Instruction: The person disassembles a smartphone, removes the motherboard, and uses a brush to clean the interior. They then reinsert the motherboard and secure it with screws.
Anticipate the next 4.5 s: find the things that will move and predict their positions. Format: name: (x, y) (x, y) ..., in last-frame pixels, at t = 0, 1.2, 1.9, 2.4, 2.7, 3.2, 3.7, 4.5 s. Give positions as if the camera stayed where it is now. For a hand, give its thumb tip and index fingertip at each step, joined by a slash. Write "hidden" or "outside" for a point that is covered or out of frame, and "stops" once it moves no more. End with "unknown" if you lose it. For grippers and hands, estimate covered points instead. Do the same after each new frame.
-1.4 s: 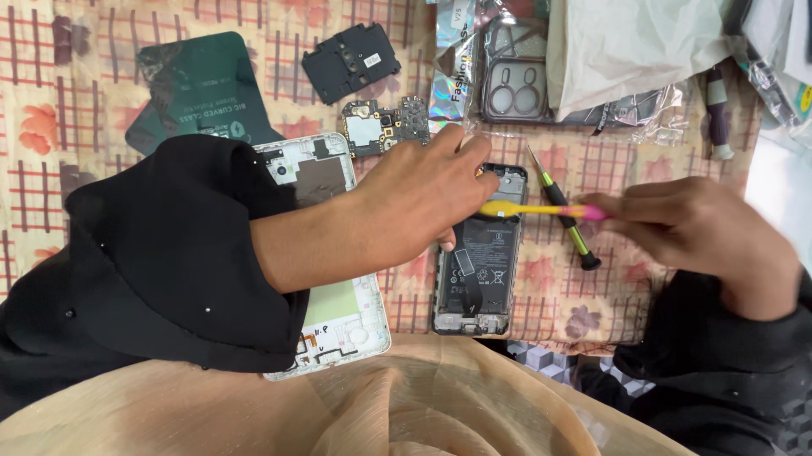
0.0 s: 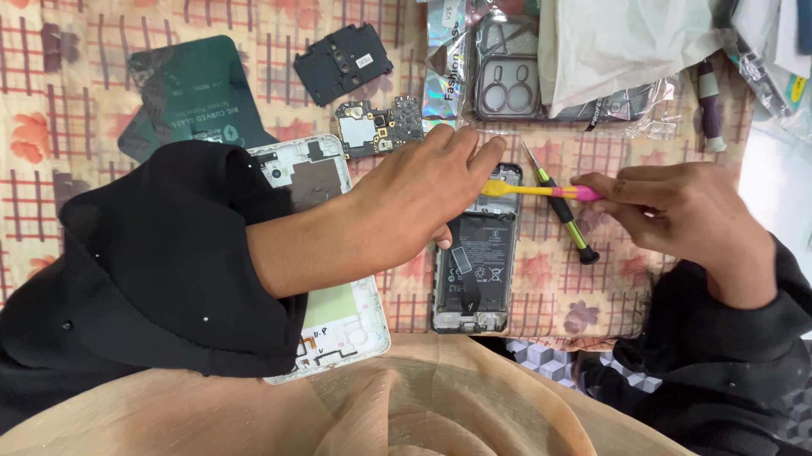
pink and yellow toothbrush: (565, 193) (696, 145) (721, 158) stops
black and green screwdriver: (562, 209) (562, 209) (562, 209) (592, 198) (583, 197) (579, 198) (575, 199) (582, 190)
phone motherboard: (378, 127) (378, 127) (433, 127) (500, 183) (503, 198) (486, 190) (479, 196) (491, 196)
left hand: (438, 245)/(484, 142) (378, 137)/(369, 86) (424, 158)/(412, 72) (478, 189)/(485, 162) (488, 188)/(495, 180) (483, 172)/(488, 164) (482, 176)/(487, 170) (462, 197)/(472, 181)
right hand: (608, 189)/(598, 190) (682, 164)/(683, 128) (571, 203)/(558, 185) (570, 205)/(561, 186) (569, 203)/(560, 185) (568, 205)/(559, 185) (569, 205)/(559, 185) (576, 193)/(563, 184)

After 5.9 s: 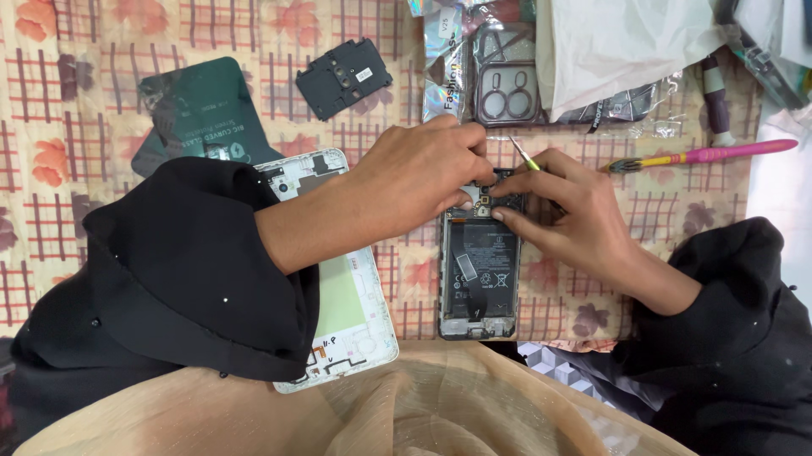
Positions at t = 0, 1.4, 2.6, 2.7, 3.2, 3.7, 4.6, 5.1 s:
black and green screwdriver: (546, 187) (541, 192) (541, 221) (543, 222) (520, 243) (516, 254) (514, 254) (593, 164)
left hand: (461, 208)/(487, 182) (464, 222)/(484, 180) (460, 216)/(488, 175) (459, 218)/(484, 178) (461, 218)/(485, 176) (470, 217)/(486, 177) (462, 215)/(485, 179) (447, 214)/(489, 159)
right hand: (502, 219)/(498, 190) (506, 216)/(500, 205) (515, 228)/(487, 218) (514, 227)/(490, 219) (502, 252)/(472, 231) (497, 262)/(463, 243) (498, 262)/(465, 244) (575, 175)/(649, 110)

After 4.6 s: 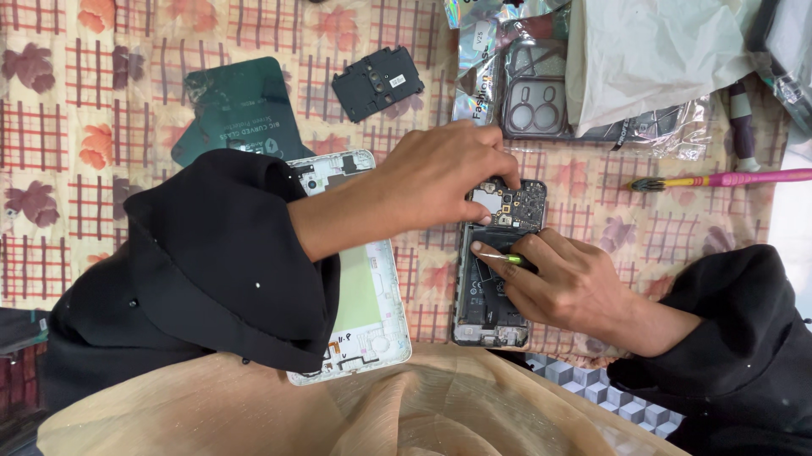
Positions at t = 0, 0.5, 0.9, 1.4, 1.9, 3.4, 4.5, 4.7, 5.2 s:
black and green screwdriver: (533, 265) (625, 179) (626, 197) (631, 192) (678, 267) (624, 207) (560, 210) (574, 189) (561, 213)
black plastic motherboard cover: (377, 84) (377, 84) (377, 84) (377, 84) (397, 96) (527, 203) (517, 205) stops
left hand: (483, 221)/(510, 187) (468, 219)/(515, 167) (480, 215)/(509, 175) (464, 162)/(493, 127) (379, 123)/(376, 45) (508, 229)/(512, 176) (500, 228)/(498, 179) stops
right hand: (515, 271)/(484, 250) (603, 189)/(690, 129) (579, 200)/(595, 185) (608, 194)/(604, 172) (652, 248)/(644, 209) (570, 205)/(737, 235) (536, 219)/(574, 206) (553, 208)/(587, 179) (546, 218)/(577, 210)

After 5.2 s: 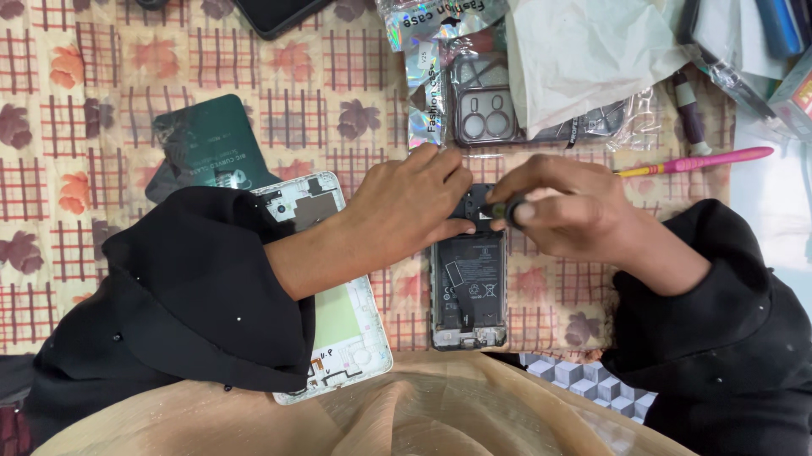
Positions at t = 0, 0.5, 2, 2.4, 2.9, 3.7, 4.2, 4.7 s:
black and green screwdriver: (505, 210) (539, 163) (528, 195) (516, 231) (526, 223) (540, 199) (528, 198) (527, 201)
left hand: (466, 234)/(454, 187) (466, 235)/(457, 185) (479, 435)/(526, 430) (525, 435)/(529, 407) (430, 343)/(471, 271) (498, 435)/(524, 408) (463, 435)/(466, 425) (396, 308)/(410, 277)
right hand: (499, 216)/(510, 206) (507, 209)/(586, 125) (515, 216)/(560, 172) (502, 240)/(524, 228) (495, 238)/(544, 231) (511, 216)/(578, 181) (510, 219)/(572, 178) (511, 226)/(561, 199)

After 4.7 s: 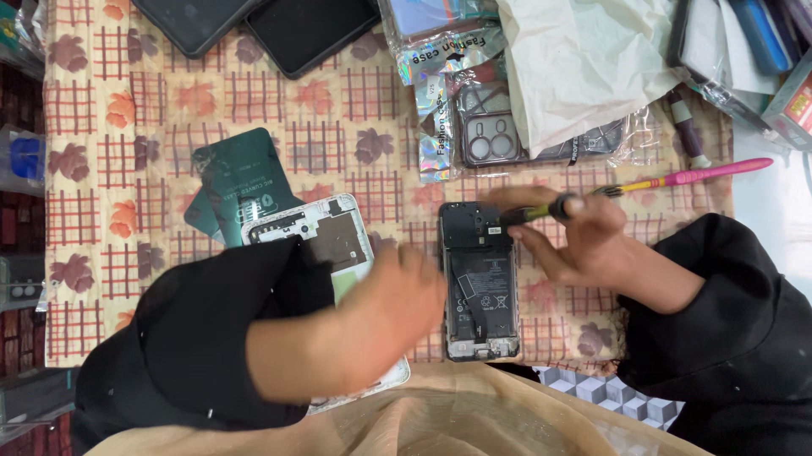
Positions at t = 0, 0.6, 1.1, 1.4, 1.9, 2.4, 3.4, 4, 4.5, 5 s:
black and green screwdriver: (528, 214) (559, 253) (596, 253) (567, 258) (568, 257) (555, 197) (535, 225) (521, 220) (525, 222) (525, 205)
left hand: (405, 321)/(418, 291) (457, 254)/(452, 210) (460, 253)/(445, 207) (458, 253)/(447, 210) (462, 247)/(469, 211) (462, 251)/(470, 213) (466, 250)/(474, 209) (468, 242)/(473, 205) (467, 241)/(470, 205) (467, 249)/(465, 199)
right hand: (514, 238)/(559, 212) (502, 269)/(543, 261) (552, 263)/(568, 252) (539, 283)/(545, 246) (521, 264)/(528, 235) (512, 224)/(569, 132) (504, 245)/(555, 150) (497, 237)/(548, 207) (504, 237)/(550, 211) (504, 221)/(557, 195)

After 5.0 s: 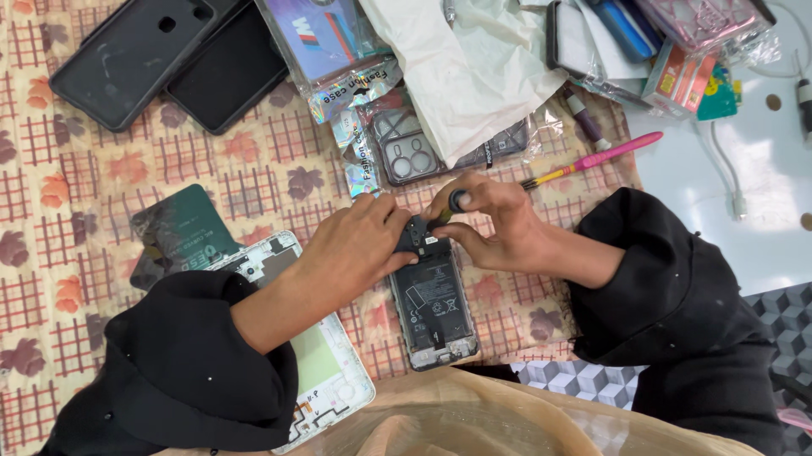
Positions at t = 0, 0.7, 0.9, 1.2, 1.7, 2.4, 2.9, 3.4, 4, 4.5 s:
pink and yellow toothbrush: (591, 160) (591, 160) (591, 160) (591, 160) (591, 160) (591, 160) (591, 160) (591, 160) (591, 160) (542, 175)
black and green screwdriver: (444, 215) (451, 197) (445, 206) (445, 228) (455, 217) (456, 218) (484, 207) (490, 234) (568, 106) (551, 142)
left hand: (412, 264)/(400, 219) (413, 258)/(402, 214) (409, 259)/(400, 210) (415, 254)/(408, 206) (412, 257)/(409, 207) (399, 264)/(400, 216) (392, 249)/(410, 205) (385, 254)/(413, 208) (385, 254)/(429, 203) (392, 266)/(419, 199)
right hand: (434, 232)/(463, 201) (433, 218)/(463, 169) (437, 243)/(459, 198) (433, 243)/(450, 227) (440, 240)/(472, 201) (440, 235)/(468, 200) (454, 222)/(516, 191) (480, 251)/(453, 163) (543, 113)/(548, 80) (567, 208)/(556, 169)

